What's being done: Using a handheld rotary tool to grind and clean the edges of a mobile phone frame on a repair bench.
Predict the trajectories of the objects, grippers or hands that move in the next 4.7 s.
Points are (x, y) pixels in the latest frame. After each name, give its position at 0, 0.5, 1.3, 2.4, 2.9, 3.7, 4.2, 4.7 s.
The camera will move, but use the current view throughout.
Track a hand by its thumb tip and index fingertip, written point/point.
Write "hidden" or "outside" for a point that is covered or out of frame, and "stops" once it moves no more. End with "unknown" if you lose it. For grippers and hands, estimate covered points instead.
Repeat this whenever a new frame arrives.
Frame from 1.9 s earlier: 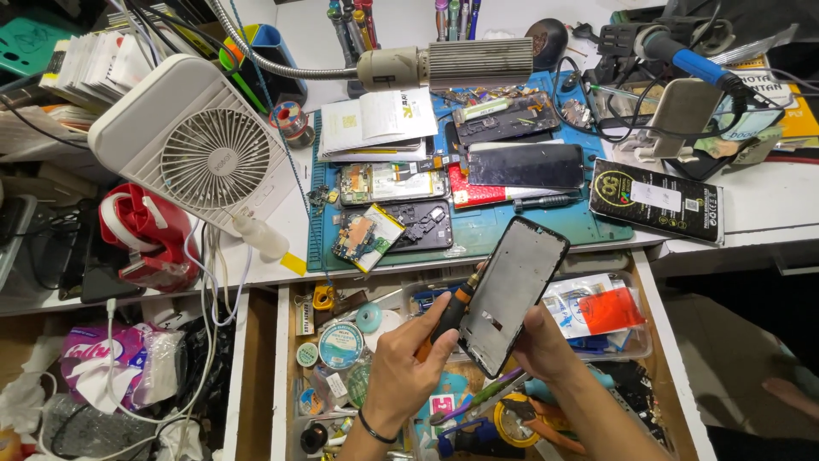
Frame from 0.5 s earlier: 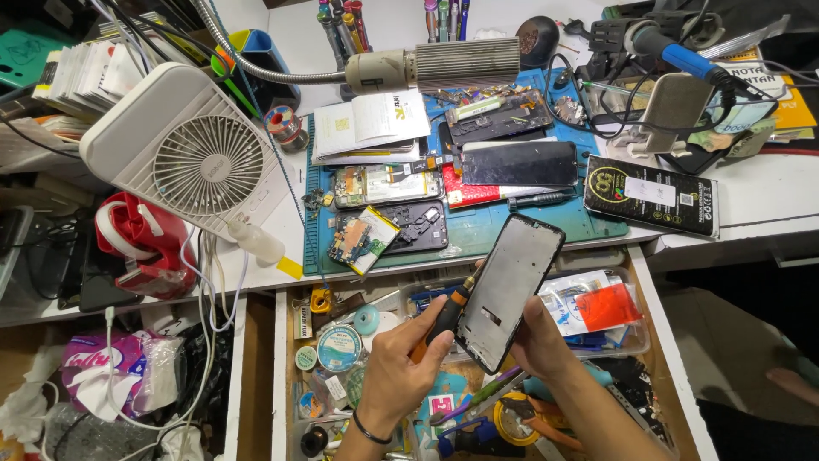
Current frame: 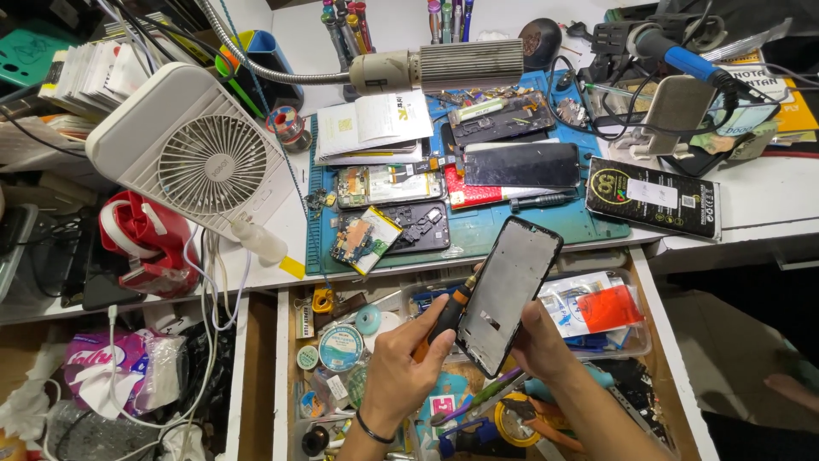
right hand: (530, 307)/(480, 272) (531, 306)/(481, 272) (547, 294)/(481, 271) (537, 305)/(475, 277) (533, 310)/(470, 283) (536, 297)/(474, 276) (524, 309)/(469, 280) (519, 308)/(468, 281)

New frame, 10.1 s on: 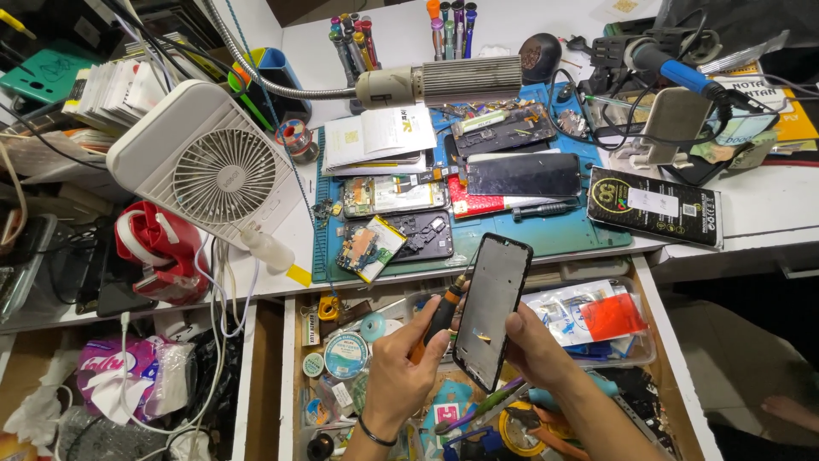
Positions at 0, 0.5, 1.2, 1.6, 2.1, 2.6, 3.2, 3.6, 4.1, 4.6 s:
black phone frame with silver plate: (493, 311) (496, 309) (495, 312) (496, 313) (505, 308) (503, 311) (516, 306) (531, 300) (510, 305) (499, 313)
right hand: (510, 321)/(463, 297) (517, 316)/(461, 299) (517, 317)/(463, 301) (519, 318)/(465, 298) (538, 304)/(474, 290) (538, 305)/(470, 289) (561, 295)/(478, 283) (579, 285)/(491, 281) (537, 318)/(478, 278) (522, 327)/(471, 286)

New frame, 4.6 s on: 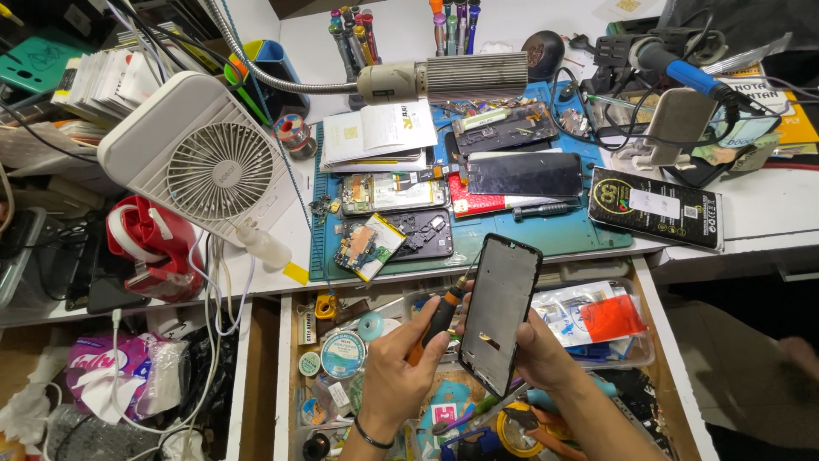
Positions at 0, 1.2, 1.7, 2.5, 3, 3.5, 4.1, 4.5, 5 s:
orange and black rotary tool: (438, 324) (435, 323) (437, 324) (445, 325) (441, 323) (445, 324) (458, 328) (464, 338) (463, 338)
black phone frame with silver plate: (499, 314) (531, 304) (511, 308) (497, 307) (494, 310) (501, 294) (493, 296) stops
left hand: (445, 338)/(435, 300) (444, 337)/(434, 298) (445, 339)/(436, 299) (450, 341)/(442, 302) (447, 335)/(440, 300) (447, 331)/(448, 294) (458, 327)/(458, 293) (463, 326)/(466, 291) (458, 320)/(464, 289)
right hand: (523, 329)/(470, 286) (577, 285)/(484, 290) (544, 309)/(478, 283) (506, 334)/(475, 284) (508, 329)/(470, 285) (519, 283)/(475, 280) (505, 288)/(473, 292) (499, 288)/(472, 306) (500, 291)/(476, 300)

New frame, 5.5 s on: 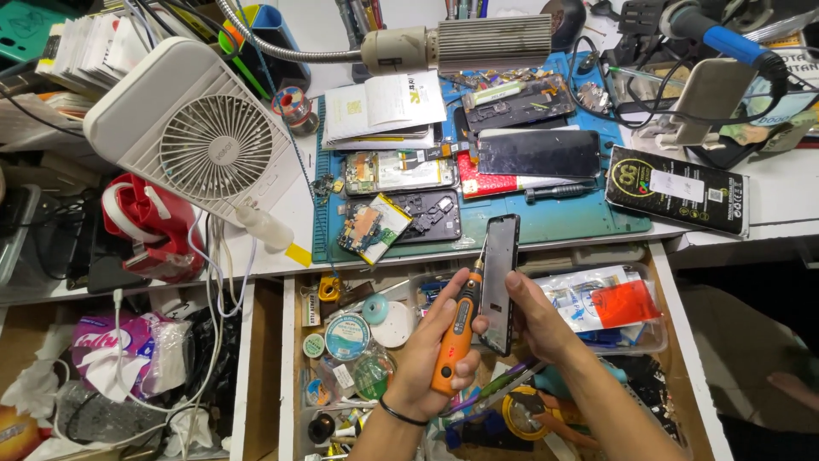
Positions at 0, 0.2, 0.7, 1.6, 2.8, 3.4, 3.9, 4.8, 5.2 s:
black phone frame with silver plate: (499, 283) (503, 283) (501, 283) (504, 283) (530, 280) (516, 291) (509, 293) (503, 283) (499, 286)
left hand: (452, 302)/(465, 271) (454, 303)/(468, 272) (453, 301)/(467, 271) (454, 298)/(468, 269) (446, 318)/(463, 280) (454, 321)/(465, 281) (456, 320)/(464, 279) (455, 319)/(463, 280) (463, 318)/(468, 280)
right hand: (508, 278)/(485, 288) (512, 276)/(477, 286) (510, 275)/(477, 284) (514, 275)/(478, 278) (563, 265)/(490, 264) (545, 287)/(480, 271) (541, 287)/(476, 273) (522, 273)/(481, 273) (513, 279)/(477, 276)

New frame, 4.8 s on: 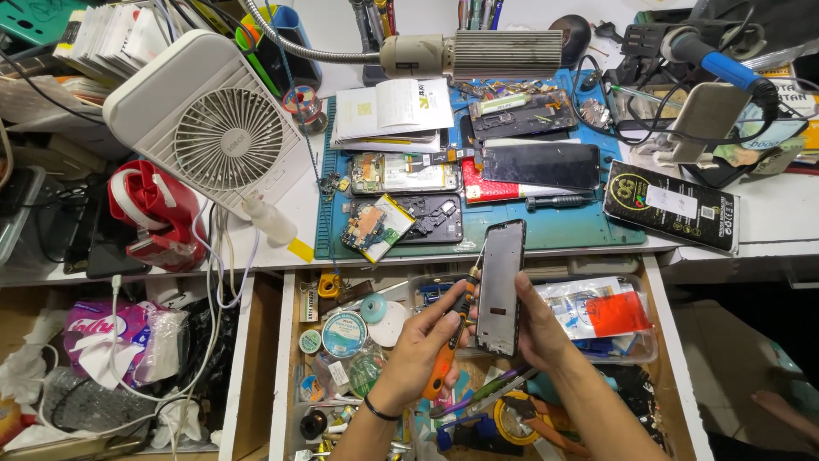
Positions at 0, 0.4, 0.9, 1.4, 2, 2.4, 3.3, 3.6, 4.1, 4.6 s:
orange and black rotary tool: (456, 325) (458, 328) (467, 326) (465, 324) (463, 325) (461, 322) (459, 318) (459, 317) (456, 316) (444, 312)
black phone frame with silver plate: (500, 287) (497, 289) (498, 288) (498, 290) (500, 288) (504, 285) (510, 284) (509, 283) (514, 283) (534, 281)
left hand: (454, 318)/(462, 281) (461, 318)/(467, 282) (469, 309)/(470, 275) (464, 310)/(464, 277) (465, 320)/(470, 285) (460, 314)/(468, 280) (464, 317)/(473, 283) (463, 316)/(472, 281) (459, 316)/(467, 280) (453, 319)/(459, 279)
right hand: (520, 277)/(479, 276) (512, 282)/(475, 279) (512, 280)/(479, 286) (510, 280)/(475, 291) (519, 276)/(478, 281) (525, 271)/(476, 277) (536, 266)/(478, 274) (532, 268)/(479, 275) (537, 266)/(479, 278) (563, 258)/(490, 274)

